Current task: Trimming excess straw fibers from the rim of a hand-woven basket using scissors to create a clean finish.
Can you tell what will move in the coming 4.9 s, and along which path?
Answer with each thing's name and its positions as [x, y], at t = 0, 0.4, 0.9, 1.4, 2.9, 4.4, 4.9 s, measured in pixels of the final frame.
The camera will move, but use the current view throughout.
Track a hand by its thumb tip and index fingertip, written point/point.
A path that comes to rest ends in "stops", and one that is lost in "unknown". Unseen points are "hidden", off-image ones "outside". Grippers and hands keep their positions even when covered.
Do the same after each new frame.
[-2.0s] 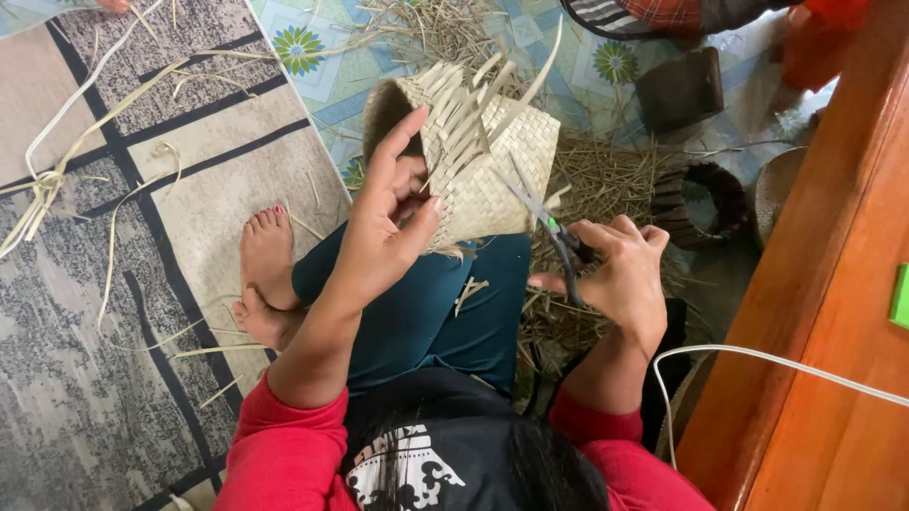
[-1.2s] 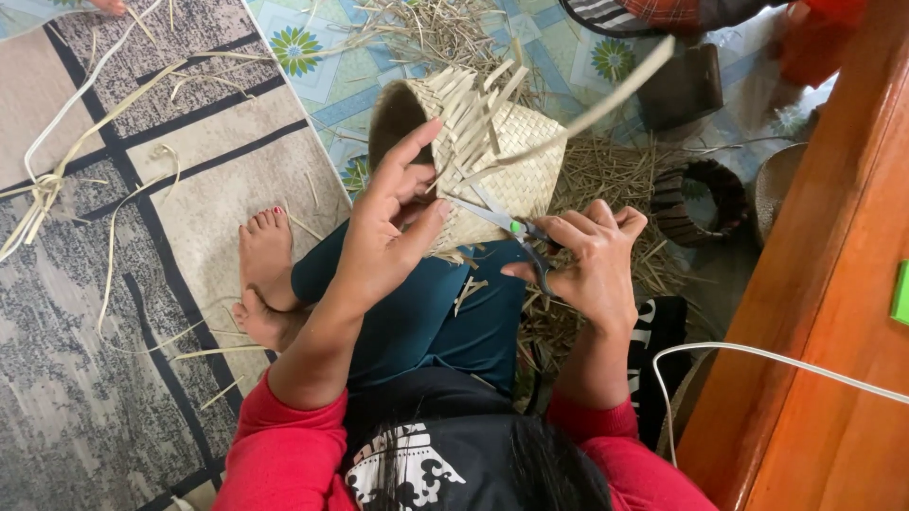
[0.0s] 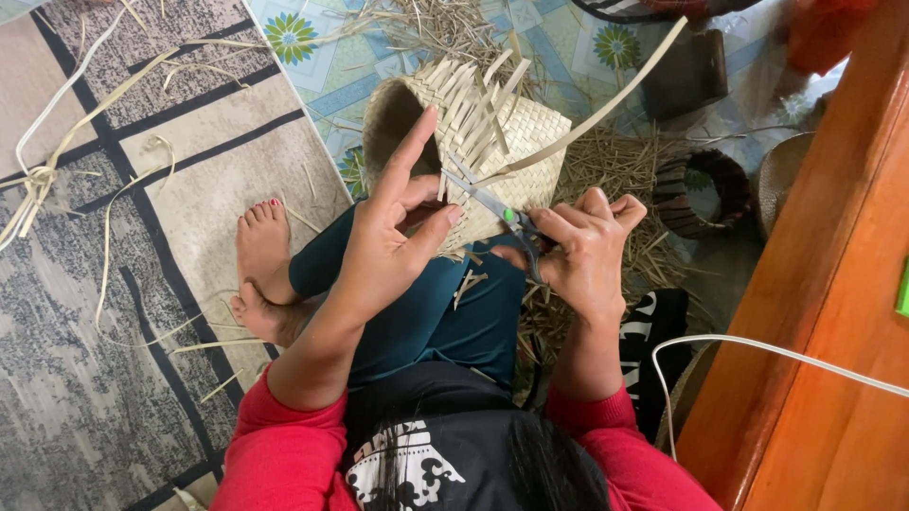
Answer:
scissors with green pivot: [508, 216] [509, 212] [533, 220] [514, 220] [495, 215] [511, 224] [506, 219]
left hand: [448, 209]/[425, 115] [436, 199]/[402, 108] [433, 198]/[432, 123] [430, 196]/[436, 129] [446, 195]/[434, 118] [433, 192]/[435, 139] [440, 199]/[442, 145]
right hand: [484, 245]/[528, 220] [483, 244]/[527, 223] [506, 266]/[550, 229] [494, 254]/[532, 217] [475, 241]/[517, 223] [492, 260]/[526, 227] [485, 251]/[519, 217]

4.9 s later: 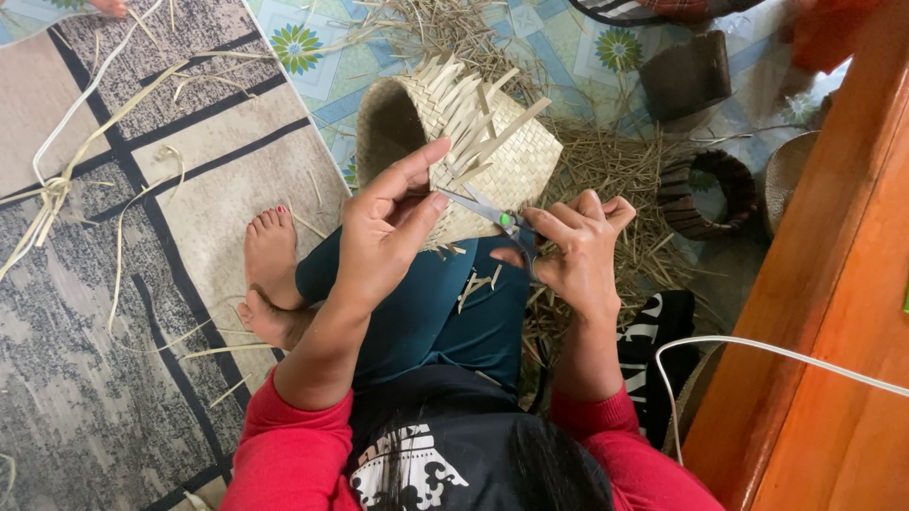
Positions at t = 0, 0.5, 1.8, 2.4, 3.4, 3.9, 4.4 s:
scissors with green pivot: [506, 220] [503, 218] [495, 217] [529, 216] [503, 217] stops
left hand: [438, 200]/[440, 148] [449, 205]/[418, 119] [439, 206]/[406, 120] [422, 184]/[396, 105] [444, 201]/[435, 134] [448, 208]/[437, 132] [450, 211]/[440, 133]
right hand: [485, 252]/[519, 218] [476, 248]/[518, 218] [468, 249]/[513, 230] [504, 258]/[548, 230] [475, 247]/[518, 216] stops

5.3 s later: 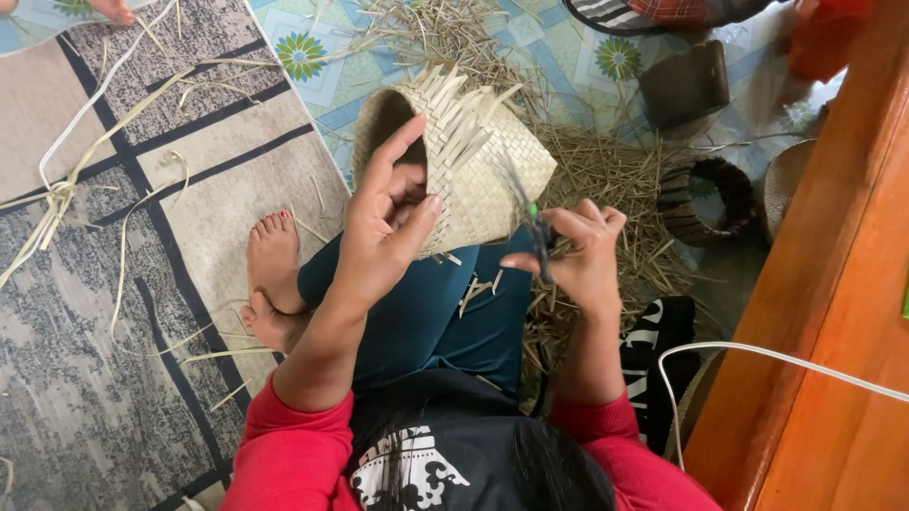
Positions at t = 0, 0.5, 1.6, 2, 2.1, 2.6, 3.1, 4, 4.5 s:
scissors with green pivot: [533, 213] [527, 225] [507, 238] [500, 231] [499, 230] [496, 231] [495, 231] [511, 233] [510, 230]
left hand: [432, 200]/[417, 122] [432, 203]/[435, 142] [430, 194]/[432, 138] [430, 196]/[426, 127] [431, 197]/[427, 127] [439, 202]/[430, 128] [447, 208]/[432, 127] [460, 218]/[445, 181] [454, 210]/[455, 198]
right hand: [494, 263]/[533, 229] [505, 280]/[545, 241] [480, 279]/[518, 232] [470, 264]/[512, 227] [469, 263]/[511, 227] [467, 263]/[509, 237] [468, 262]/[510, 240] [488, 266]/[529, 230] [493, 254]/[526, 220]

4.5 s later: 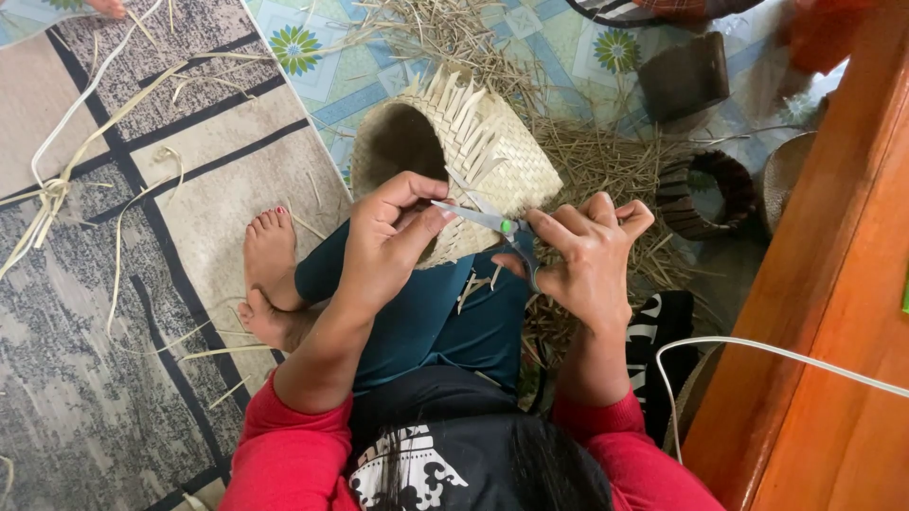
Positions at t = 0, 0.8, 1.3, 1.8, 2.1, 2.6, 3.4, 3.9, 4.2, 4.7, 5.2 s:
scissors with green pivot: [507, 227] [513, 224] [510, 219] [504, 216] [531, 221] [504, 232] [499, 226] [494, 223] [493, 221] [497, 222] [515, 231]
left hand: [450, 207]/[450, 196] [475, 225]/[470, 212] [460, 216]/[463, 201] [429, 185]/[435, 188] [414, 173]/[418, 191] [426, 173]/[431, 176] [434, 182]/[427, 162] [429, 181]/[433, 169] [432, 184]/[438, 175] [434, 181]/[440, 166] [426, 182]/[435, 170]
right hand: [490, 251]/[523, 217] [497, 245]/[530, 222] [488, 246]/[527, 228] [473, 258]/[514, 225] [504, 278]/[538, 234] [482, 275]/[519, 228] [475, 262]/[513, 221] [469, 257]/[510, 228] [467, 246]/[507, 226] [468, 262]/[512, 234] [490, 288]/[532, 243]

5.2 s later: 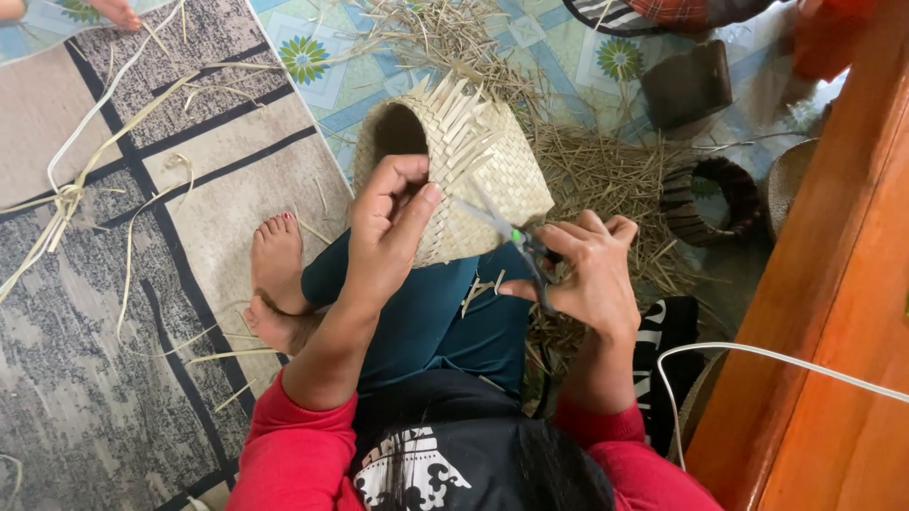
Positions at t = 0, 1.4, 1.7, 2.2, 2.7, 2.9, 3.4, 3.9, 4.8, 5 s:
woven straw basket: [452, 175] [454, 177] [456, 177] [457, 180] [455, 181] [454, 181] [449, 183] [447, 184] [449, 170] [451, 151]
scissors with green pivot: [517, 237] [505, 227] [516, 228] [529, 234] [512, 239] [509, 237] [505, 233] [502, 232] [534, 218] [530, 220]
left hand: [429, 190]/[438, 178] [453, 204]/[457, 188] [451, 199]/[454, 184] [436, 196]/[441, 175] [440, 192]/[436, 189] [442, 199]/[439, 199] [454, 210]/[452, 206] [463, 223]/[457, 219] [425, 178]/[433, 175] [429, 187]/[434, 179]
right hand: [492, 293]/[533, 249] [477, 259]/[520, 238] [487, 266]/[528, 240] [504, 286]/[549, 260] [486, 279]/[523, 246] [482, 275]/[520, 245] [473, 272]/[514, 242] [474, 269]/[516, 243] [498, 269]/[544, 235] [499, 268]/[544, 232]

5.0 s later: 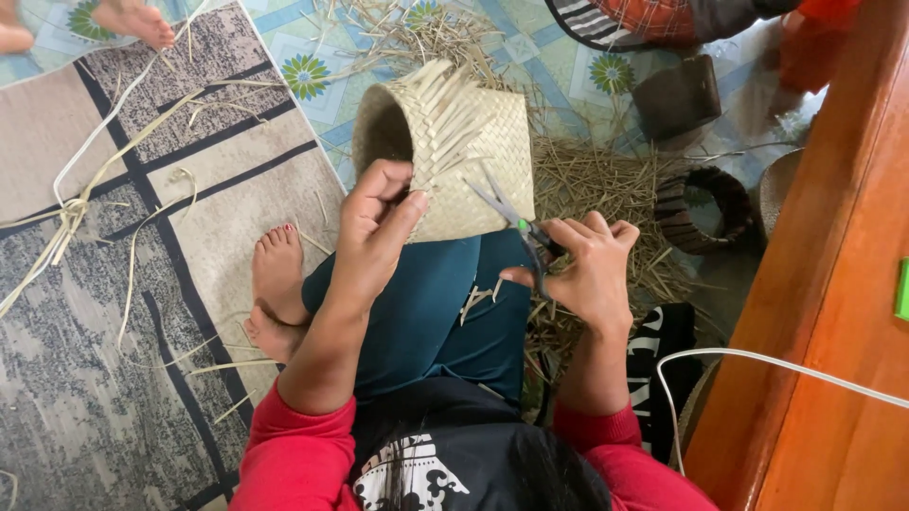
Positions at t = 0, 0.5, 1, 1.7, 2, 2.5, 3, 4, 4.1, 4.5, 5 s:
woven straw basket: [443, 159] [442, 167] [439, 168] [434, 171] stops
scissors with green pivot: [523, 226] [496, 233] [492, 228] [484, 223] [485, 223] [480, 222] [478, 228] [485, 228] [485, 227] [483, 225] [520, 216]
left hand: [422, 194]/[427, 186] [417, 182]/[421, 194] [423, 190]/[430, 208] [435, 204]/[436, 224] [439, 204]/[439, 224] [435, 205]/[438, 224] [430, 208]/[436, 223] [441, 216]/[444, 230] [442, 214]/[445, 229] [437, 211]/[445, 221] [424, 198]/[428, 213]
right hand: [493, 273]/[536, 237] [472, 273]/[510, 232] [467, 259]/[507, 227] [452, 250]/[500, 223] [453, 254]/[498, 225] [444, 253]/[492, 221] [444, 261]/[489, 221] [453, 262]/[500, 233] [454, 261]/[501, 233] [454, 254]/[500, 230] [474, 267]/[516, 234]

